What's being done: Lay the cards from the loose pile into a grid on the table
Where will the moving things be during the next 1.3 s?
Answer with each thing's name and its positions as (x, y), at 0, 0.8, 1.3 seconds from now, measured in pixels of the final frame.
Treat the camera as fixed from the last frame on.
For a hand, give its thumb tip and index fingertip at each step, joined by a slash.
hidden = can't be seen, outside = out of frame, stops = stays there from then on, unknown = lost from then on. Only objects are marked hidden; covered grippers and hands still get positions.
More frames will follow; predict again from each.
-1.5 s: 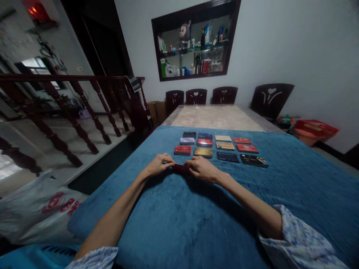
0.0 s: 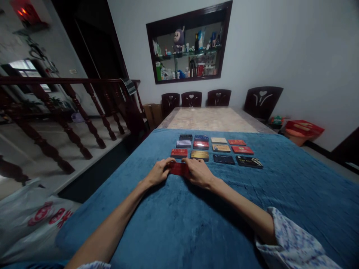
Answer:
stack of red cards: (179, 169) (180, 162) (191, 149)
left hand: (169, 169)/(176, 163) (174, 169)/(178, 156) (185, 155)/(189, 145)
right hand: (187, 172)/(182, 163) (188, 166)/(186, 157) (196, 155)/(196, 145)

